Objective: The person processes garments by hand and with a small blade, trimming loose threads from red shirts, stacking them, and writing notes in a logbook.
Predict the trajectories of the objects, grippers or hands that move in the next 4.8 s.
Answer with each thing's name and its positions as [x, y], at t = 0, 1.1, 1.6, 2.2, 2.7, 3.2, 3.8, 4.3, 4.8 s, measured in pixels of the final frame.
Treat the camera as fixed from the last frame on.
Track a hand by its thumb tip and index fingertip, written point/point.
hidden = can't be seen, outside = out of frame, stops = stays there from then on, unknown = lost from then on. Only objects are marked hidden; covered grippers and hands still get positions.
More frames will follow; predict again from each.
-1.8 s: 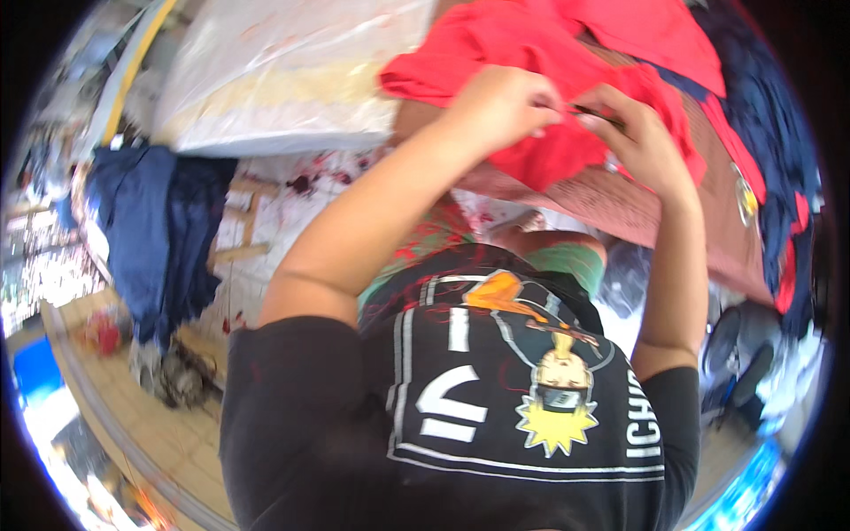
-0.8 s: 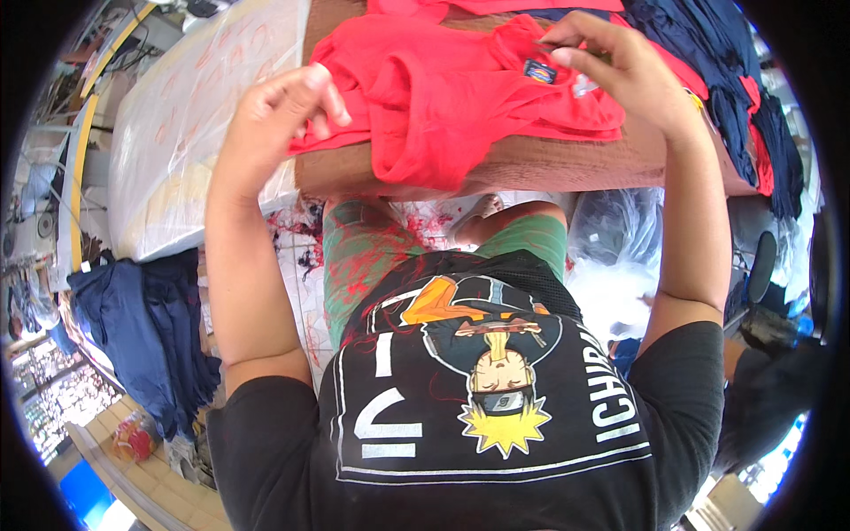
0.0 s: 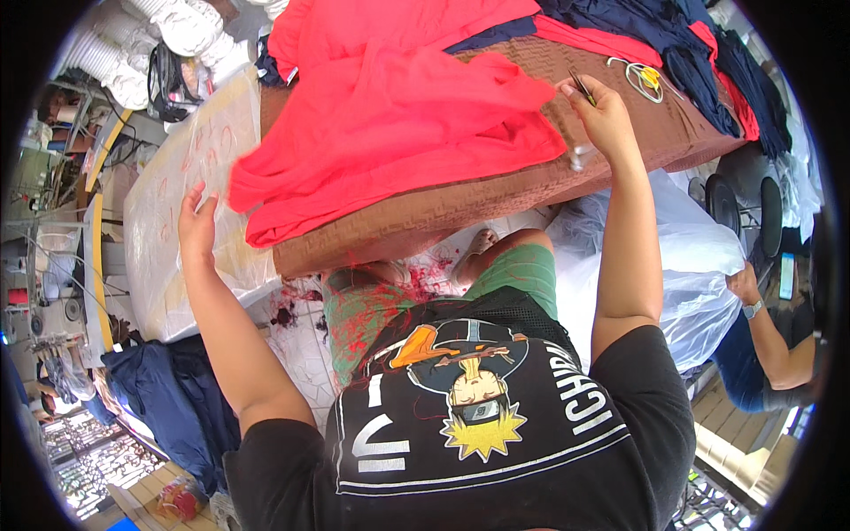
red shirt: [398, 139] [391, 149] [392, 147] [412, 132] [381, 137] [381, 148] [380, 139] [387, 146] [383, 141]
small thread snips: [582, 88] [584, 116] [520, 81] [555, 162] [535, 160] [528, 173] [540, 191] [530, 185] [519, 188]
left hand: [208, 189]/[200, 179] [335, 238]/[336, 216] [361, 126]/[353, 111] [440, 182]/[433, 156] [503, 160]/[500, 154] [494, 146]/[498, 150] [481, 198]/[472, 178] [492, 190]/[483, 163] [488, 183]/[486, 170]
right hand: [565, 87]/[561, 84] [563, 111]/[560, 111] [496, 70]/[497, 54] [525, 165]/[521, 164] [517, 166]/[523, 149] [523, 180]/[523, 165] [516, 189]/[515, 177] [496, 177]/[500, 166] [488, 183]/[493, 171]

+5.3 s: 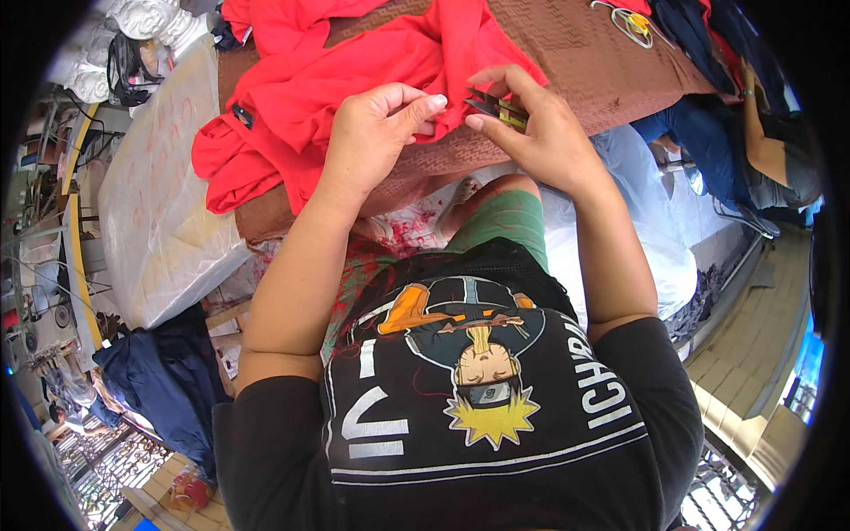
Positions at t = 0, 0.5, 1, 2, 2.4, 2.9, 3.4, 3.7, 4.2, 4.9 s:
red shirt: [343, 82] [338, 86] [339, 88] [348, 84] [348, 84] [363, 105] [363, 105] [351, 106] [443, 31] [419, 73]
small thread snips: [498, 110] [487, 111] [502, 108] [522, 118] [512, 121] [549, 90] [420, 206] [388, 194] [655, 44] [652, 74]
left hand: [440, 100]/[437, 107] [443, 92]/[436, 100] [466, 111]/[458, 91] [456, 118]/[453, 117] [462, 122]/[457, 118] [111, 175]/[191, 151] [136, 152]/[147, 138] [184, 164]/[184, 163] [292, 229]/[288, 154] outside/[634, 460]
right hand: [476, 116]/[483, 93] [480, 126]/[482, 98] [467, 101]/[465, 103] [497, 131]/[488, 125] [483, 138]/[480, 131] [525, 106]/[522, 77] [427, 215]/[384, 185] [403, 200]/[342, 175] [652, 7]/[652, 11] [663, 43]/[655, 43]

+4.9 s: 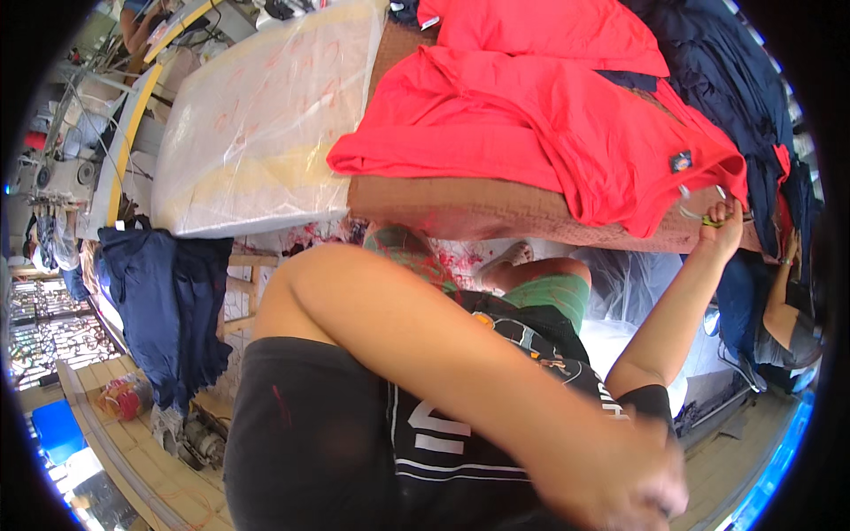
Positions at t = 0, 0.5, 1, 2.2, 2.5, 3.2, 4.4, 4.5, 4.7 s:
red shirt: [531, 133] [502, 131] [506, 146] [514, 140] [514, 141] [514, 137] [515, 131] stops
small thread snips: [720, 220] [543, 112] [539, 199] [536, 170] [538, 169] [527, 176] [514, 174] stops
left hand: outside/[648, 497] [440, 66]/[441, 50] [456, 213]/[458, 203] [491, 183]/[497, 169] [484, 168]/[483, 165] [482, 182]/[486, 160] [486, 162]/[486, 159] stops
right hand: [739, 198]/[733, 196] [520, 110]/[528, 83] [529, 202]/[525, 176] [527, 173]/[527, 161] [529, 172]/[529, 162] [521, 181]/[521, 168] [512, 180]/[511, 171] [510, 179]/[509, 170] [503, 179]/[502, 168]

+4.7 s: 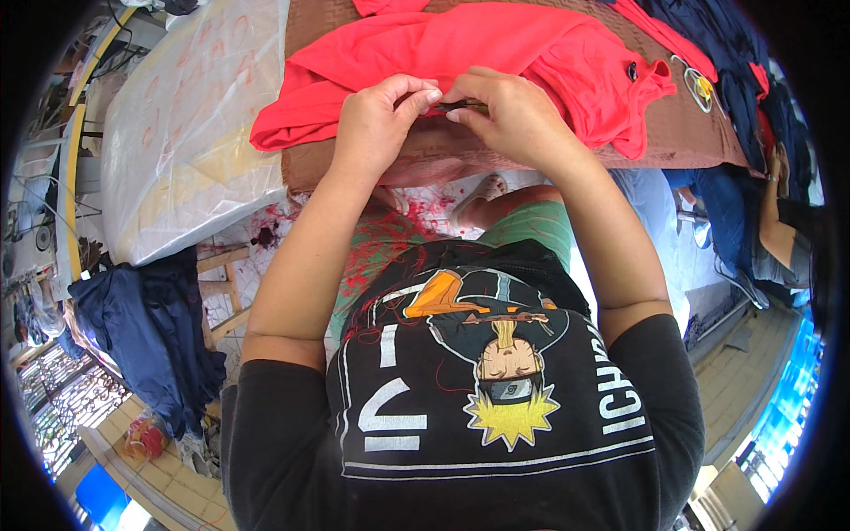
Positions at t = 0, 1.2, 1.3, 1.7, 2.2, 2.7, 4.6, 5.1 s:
red shirt: [465, 58] [488, 45] [490, 45] [484, 47] [483, 45] [484, 61] [495, 49] [492, 69]
small thread snips: [462, 105] [517, 83] [521, 84] [526, 78] [507, 84] [521, 118] [525, 92] [575, 90]
left hand: [431, 93]/[429, 90] [471, 77]/[468, 54] [469, 68]/[463, 57] [456, 62]/[457, 62] [470, 64]/[464, 63] [460, 122]/[477, 90] [485, 86]/[485, 78] [433, 83]/[433, 81]
right hand: [457, 112]/[453, 101] [487, 81]/[491, 67] [491, 84]/[493, 70] [506, 92]/[513, 63] [501, 92]/[509, 75] [506, 112]/[502, 81] [535, 102]/[528, 80] [543, 93]/[539, 50]

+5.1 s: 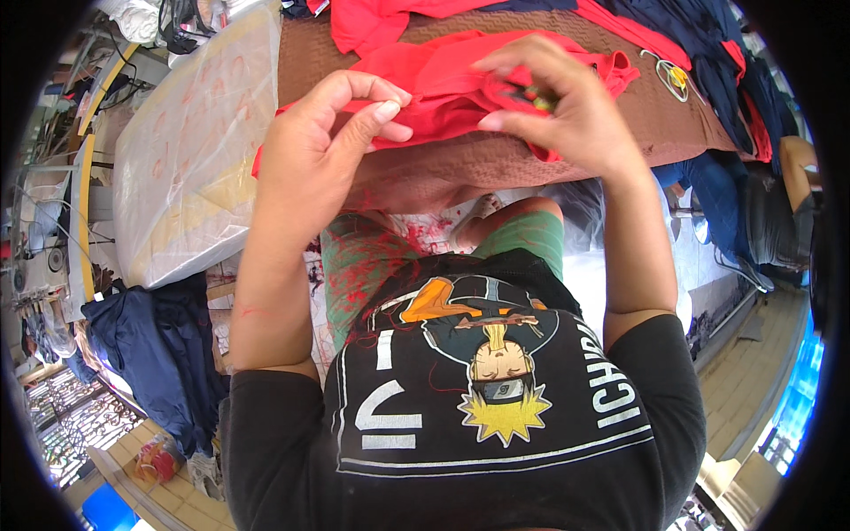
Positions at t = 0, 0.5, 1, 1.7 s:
red shirt: [445, 90] [447, 87] [460, 90] [445, 72]
small thread snips: [526, 97] [512, 76] [515, 55] [490, 97]
left hand: [391, 108]/[394, 107] [405, 70]/[406, 65] [443, 118]/[441, 69] [442, 96]/[441, 84]
right hand: [498, 104]/[489, 66] [471, 81]/[471, 86] [477, 54]/[477, 54] [476, 101]/[466, 79]

